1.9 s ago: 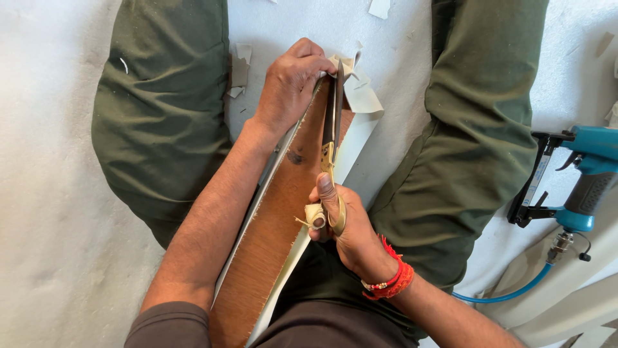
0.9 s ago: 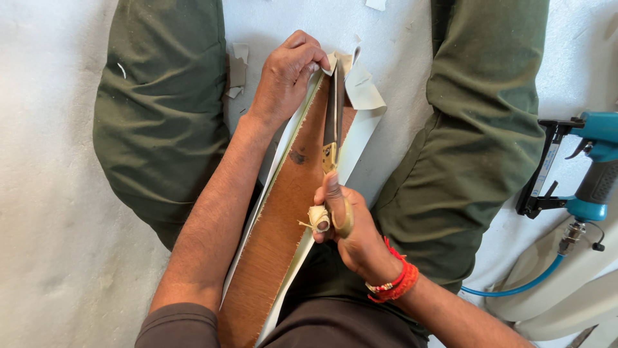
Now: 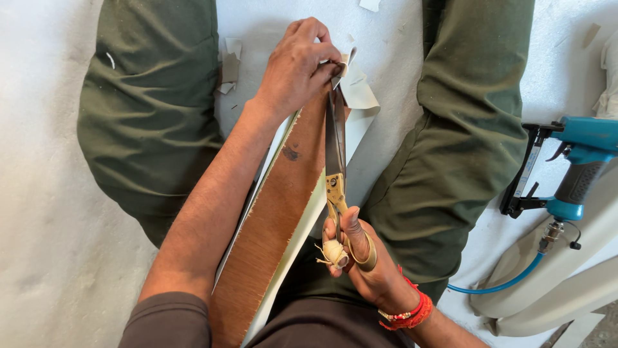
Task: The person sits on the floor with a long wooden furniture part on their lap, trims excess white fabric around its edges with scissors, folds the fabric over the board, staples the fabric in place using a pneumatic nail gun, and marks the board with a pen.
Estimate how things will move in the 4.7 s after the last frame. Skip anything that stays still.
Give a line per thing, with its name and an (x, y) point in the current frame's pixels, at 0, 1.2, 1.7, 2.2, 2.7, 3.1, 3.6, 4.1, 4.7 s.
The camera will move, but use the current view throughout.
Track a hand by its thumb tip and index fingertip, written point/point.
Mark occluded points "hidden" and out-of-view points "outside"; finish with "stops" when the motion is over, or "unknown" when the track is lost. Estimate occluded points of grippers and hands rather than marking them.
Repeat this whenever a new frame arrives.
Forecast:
brass-handled scissors: (335, 184) (371, 165) (360, 166) (355, 160) (346, 173) (360, 178) (366, 178) (375, 179) (378, 170)
wooden board with white fabric: (277, 205) (287, 201) (289, 205) (279, 206) (287, 214) (292, 215) (293, 217) (295, 216) (299, 217)
left hand: (333, 67)/(335, 63) (350, 65)/(367, 62) (359, 75)/(368, 64) (326, 132)/(307, 87) (326, 151)/(308, 93) (329, 154)/(315, 97) (332, 133)/(329, 78) (355, 91)/(363, 92) (362, 94)/(370, 89)
right hand: (358, 212)/(328, 238) (374, 192)/(376, 213) (356, 189)/(358, 219) (356, 182)/(355, 207) (327, 204)/(340, 215) (342, 208)/(355, 221) (350, 204)/(366, 222) (361, 206)/(382, 224) (361, 203)/(392, 211)

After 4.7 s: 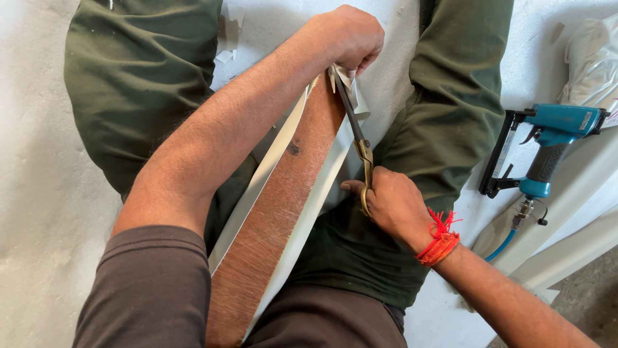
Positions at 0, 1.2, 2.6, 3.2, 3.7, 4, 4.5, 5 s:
brass-handled scissors: (363, 150) (370, 169) (351, 163) (353, 186) (357, 191) (374, 202) (353, 196) (480, 233)
wooden board with white fabric: (278, 203) (272, 203) (254, 211) (256, 207) (253, 202) (250, 204) (246, 179) hidden
left hand: (346, 74)/(354, 69) (348, 48)/(351, 33) (323, 88)/(319, 88) (338, 72)/(336, 70) (303, 144)/(274, 100) (306, 147)/(295, 107) (294, 83)/(275, 45) unknown
right hand: (345, 184)/(377, 193) (385, 190)/(374, 214) (381, 179)/(363, 209) (379, 210)/(350, 233) (384, 218)/(351, 235) (401, 247)/(365, 247) (389, 238)/(348, 248) (477, 282)/(417, 280)

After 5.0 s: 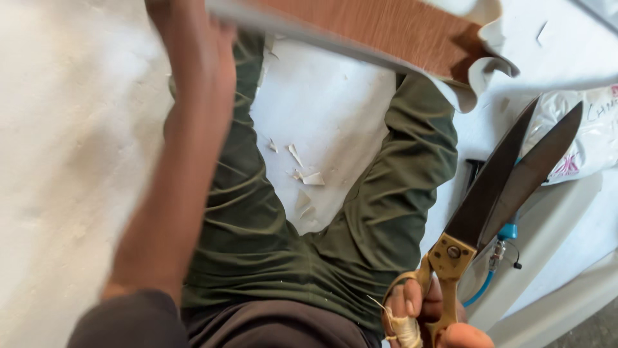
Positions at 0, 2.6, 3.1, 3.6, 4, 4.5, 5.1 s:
brass-handled scissors: (453, 253) (287, 205) (282, 209) (276, 213) (271, 216) (280, 207) (287, 193)
wooden board with white fabric: hidden (222, 123) (224, 125) (220, 123) (230, 131) (199, 123) (238, 136)
right hand: (452, 297)/(400, 300) (320, 224)/(296, 226) unknown

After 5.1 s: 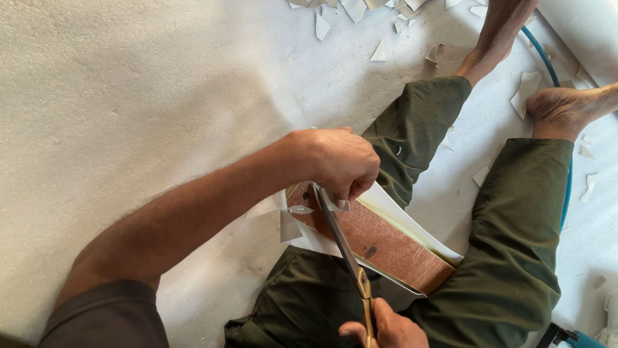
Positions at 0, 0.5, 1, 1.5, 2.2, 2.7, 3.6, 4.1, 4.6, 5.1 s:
brass-handled scissors: (363, 282) (382, 273) (389, 263) (384, 265) (394, 280) (380, 317) (384, 286) (378, 314) (382, 347) outside
left hand: (337, 210)/(343, 201) (347, 203)/(351, 197) (353, 198)/(358, 190) (356, 196)/(361, 188) (362, 159)/(364, 156) (326, 210)/(324, 194) (269, 189)/(272, 184) (305, 243)/(278, 213) (311, 266)/(305, 249) (388, 289)/(385, 277)
right hand: (345, 331)/(372, 317) (367, 322)/(398, 305) (376, 308)/(407, 299) (371, 312)/(403, 302) (392, 328)/(406, 314) outside (407, 332)/(409, 335) outside outside outside

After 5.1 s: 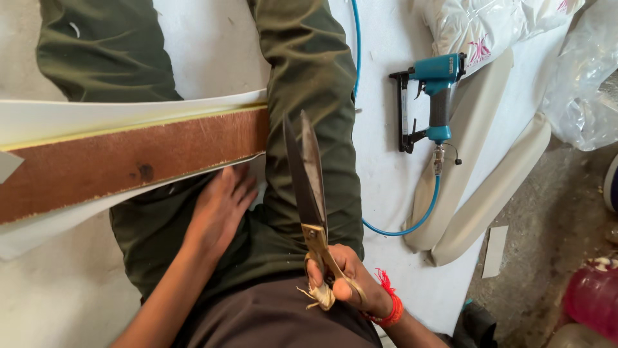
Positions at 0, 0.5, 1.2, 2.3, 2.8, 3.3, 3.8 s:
brass-handled scissors: (314, 235) (351, 224) (327, 221) (221, 222) (232, 226) (223, 226) (223, 228)
wooden board with white fabric: (121, 162) outside (166, 143) (144, 173) (143, 174) (144, 174) (149, 174)
left hand: (227, 168)/(241, 156) (69, 53)/(47, 23) (246, 98)/(234, 86) (75, 204)/(48, 200) (61, 211)/(47, 211) (56, 214)/(42, 210) (63, 217)/(50, 214)
right hand: (345, 297)/(318, 283) (379, 291)/(347, 267) (319, 246)/(311, 235) (247, 245)/(267, 244) (255, 253)/(273, 249) (252, 246)/(268, 248) (249, 249)/(266, 251)

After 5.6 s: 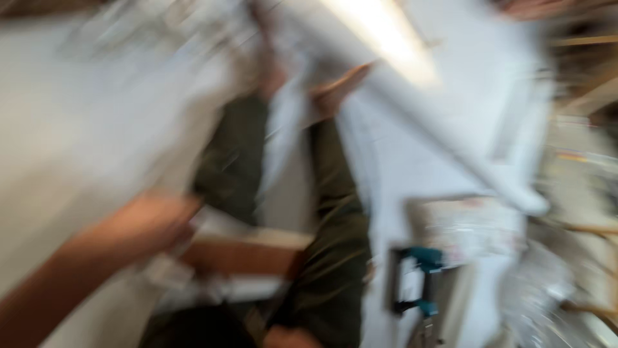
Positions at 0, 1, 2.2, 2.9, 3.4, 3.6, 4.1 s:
brass-handled scissors: hidden (264, 301) (268, 281) (272, 277) (279, 308) (268, 297) (261, 291)
left hand: (227, 193)/(218, 177) (207, 243)/(208, 235) (207, 238)/(207, 231) (208, 233)/(207, 228) (190, 267)/(171, 257) (185, 270)/(161, 250) (180, 266)/(160, 255)

